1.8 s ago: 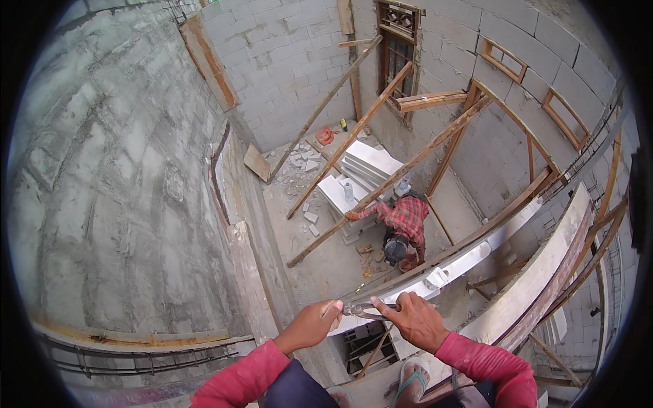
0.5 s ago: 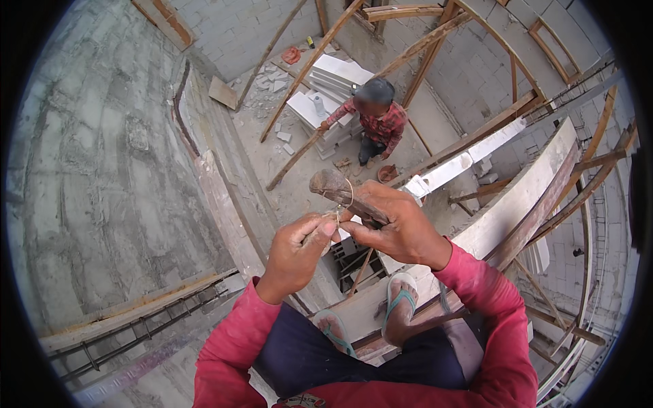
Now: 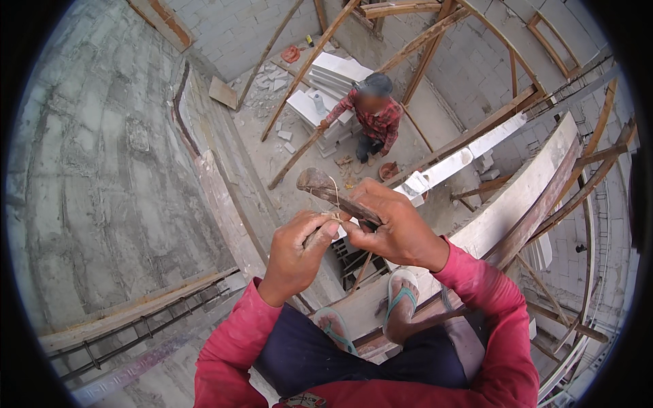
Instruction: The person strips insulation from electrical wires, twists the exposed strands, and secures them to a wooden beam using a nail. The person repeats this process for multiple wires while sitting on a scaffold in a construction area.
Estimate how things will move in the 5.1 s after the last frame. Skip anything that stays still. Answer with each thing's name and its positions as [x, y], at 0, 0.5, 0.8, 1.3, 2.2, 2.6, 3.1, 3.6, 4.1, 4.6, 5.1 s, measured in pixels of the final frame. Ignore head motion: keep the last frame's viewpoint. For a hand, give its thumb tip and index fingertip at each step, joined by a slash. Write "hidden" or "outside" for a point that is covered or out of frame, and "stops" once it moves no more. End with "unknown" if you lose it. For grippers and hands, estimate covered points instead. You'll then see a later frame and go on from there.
metal pincers: [337, 196] [326, 214] [337, 191] [349, 186] [341, 196] [333, 194] [341, 185] [323, 200] [338, 187] [326, 193] [360, 160]
small round disc with a hole: [311, 240] [314, 237] [315, 236] [311, 233] [302, 229] [307, 230] [305, 229] [306, 228] [304, 228] [304, 230] [288, 218]
thin white knotted string: [337, 200] [321, 212] [336, 197] [342, 196] [340, 197] [333, 198] [337, 191] [321, 199] [334, 186] [324, 192] [346, 174]
left hand: [335, 226]/[338, 220] [337, 228]/[336, 224] [335, 225]/[341, 226] [335, 223]/[333, 210] [329, 222]/[323, 212] [332, 225]/[327, 213] [328, 223]/[326, 212] [327, 222]/[324, 211] [324, 223]/[321, 213] [327, 222]/[324, 214] [306, 206]/[309, 198]
right hand: [349, 228]/[344, 216] [346, 229]/[345, 217] [343, 227]/[350, 216] [342, 223]/[349, 212] [342, 225]/[337, 206] [341, 224]/[338, 208] [338, 220]/[339, 208] [334, 222]/[333, 205] [335, 221]/[338, 212] [336, 221]/[339, 208] [357, 188]/[358, 187]

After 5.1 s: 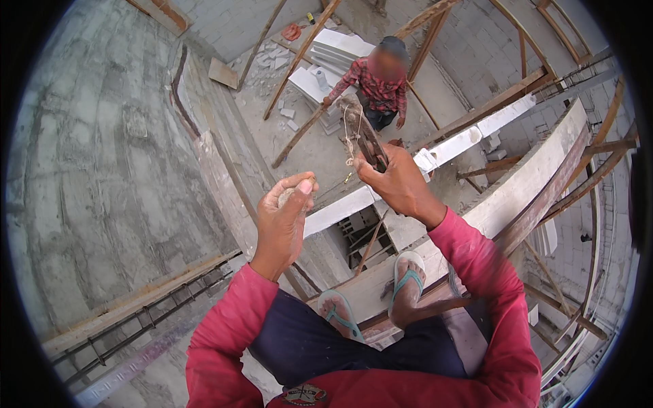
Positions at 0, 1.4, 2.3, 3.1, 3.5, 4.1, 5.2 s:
metal pincers: [364, 136] [501, 172] [501, 202] stops
small round disc with a hole: [287, 199] [262, 177] [258, 213] [326, 241] [366, 226] hidden hidden
small white block chunk: [424, 161] [424, 161] [424, 161] [392, 175] [379, 192] [373, 197] [392, 179]
left hand: [306, 185]/[309, 176] [262, 155]/[268, 158] [247, 189]/[258, 189] [316, 220]/[327, 228] [358, 208]/[367, 214] [366, 215]/[371, 220] [336, 224]/[347, 227]
right hand: [361, 166]/[362, 164] [501, 187]/[502, 174] [456, 181]/[461, 172] [385, 191]/[399, 170] [375, 218]/[386, 187] [376, 213]/[381, 195] [399, 190]/[397, 171]

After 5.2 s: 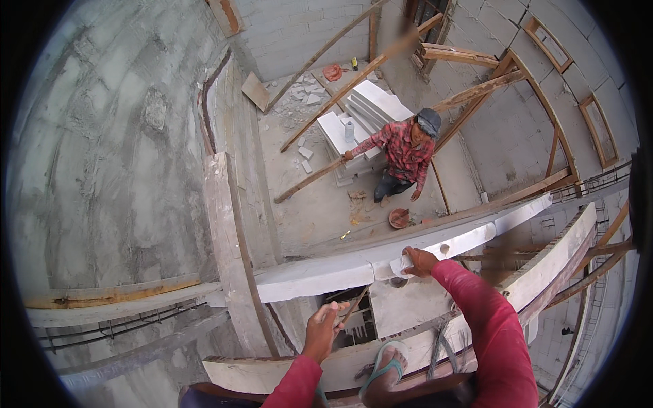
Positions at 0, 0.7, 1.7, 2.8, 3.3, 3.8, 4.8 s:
small round disc with a hole: hidden [311, 352] hidden [305, 359] [309, 361] [314, 361] [258, 378]
thin white knotted string: hidden hidden hidden [390, 224] [389, 218] [384, 205] [401, 163]
left hand: [334, 302]/[344, 307] [304, 339]/[316, 345] [311, 337]/[327, 344] [309, 337]/[327, 343] [314, 338]/[332, 345] [321, 338]/[338, 344] [265, 348]/[271, 345]
right hand: [402, 274]/[404, 254] [408, 259]/[415, 250] [415, 245]/[419, 235] [386, 227]/[388, 221] [388, 223]/[387, 214] [385, 208]/[386, 202] [397, 166]/[398, 163]

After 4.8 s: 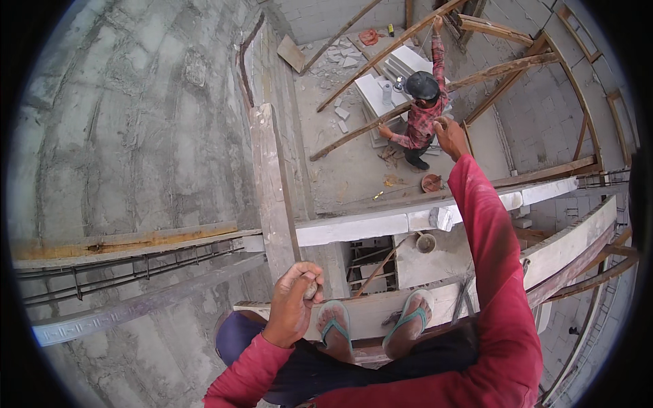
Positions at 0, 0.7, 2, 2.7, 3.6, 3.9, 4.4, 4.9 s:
small round disc with a hole: [309, 290] [312, 281] [270, 236] [279, 257] stops
thin white knotted string: [439, 120] [425, 134] [431, 227] [419, 154] [414, 131] [414, 127] [411, 126] [391, 192]
left hand: [310, 274]/[317, 270] [312, 269]/[319, 262] [282, 236]/[272, 229] [285, 263]/[278, 254] [284, 270]/[273, 256] [287, 272]/[281, 260] [292, 278]/[290, 271] [375, 199]/[384, 208]
right hand: [435, 123]/[436, 121] [423, 133]/[423, 131] [428, 231]/[428, 228] [416, 157]/[419, 153] [415, 133]/[417, 134] [412, 127]/[414, 125] [410, 125]/[408, 126] [396, 186]/[402, 183]

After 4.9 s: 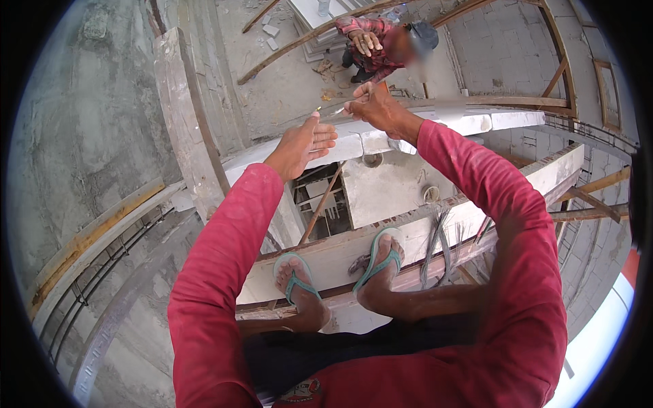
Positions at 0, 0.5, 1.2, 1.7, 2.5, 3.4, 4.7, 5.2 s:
metal pincers: [495, 207] [495, 207] [495, 207] [490, 213] [378, 196] [367, 205] [314, 157] [318, 155]
thin white knotted string: [340, 109] [356, 186] [365, 187] [347, 194] [344, 186] [341, 196] [231, 204] [259, 199]
left hand: [320, 120]/[332, 130] [358, 145]/[367, 150] [342, 165]/[354, 168] [329, 163]/[338, 163] [324, 156]/[336, 155] [313, 143]/[311, 162] [199, 171]/[203, 175] [216, 179]/[220, 181]
right hand: [347, 102]/[354, 98] [367, 187]/[377, 170] [404, 203]/[411, 192] [479, 227]/[487, 223] [404, 225]/[393, 203] [379, 228]/[388, 220] [338, 161]/[326, 146] [296, 185]/[291, 167]

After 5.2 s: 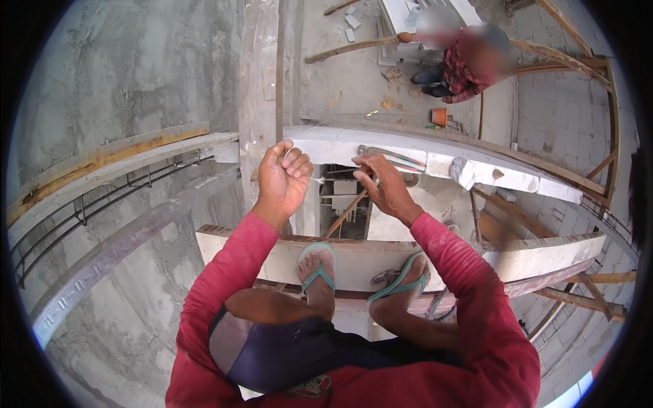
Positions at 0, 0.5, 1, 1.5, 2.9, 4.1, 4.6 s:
thin white knotted string: [320, 180] [328, 177] [330, 178] [325, 171] [315, 165] [304, 161] [322, 148]
left hand: [282, 143]/[286, 146] [294, 162]/[300, 163] [326, 178]/[330, 168] [320, 172]/[323, 170] [309, 168]/[315, 168] [302, 164]/[299, 164] [265, 140]/[263, 134]
right hand: [358, 179]/[359, 160] [337, 180]/[337, 176] [326, 167]/[339, 172] [329, 172]/[325, 160] [310, 184]/[305, 158] [311, 165]/[308, 156] [321, 150]/[319, 144]

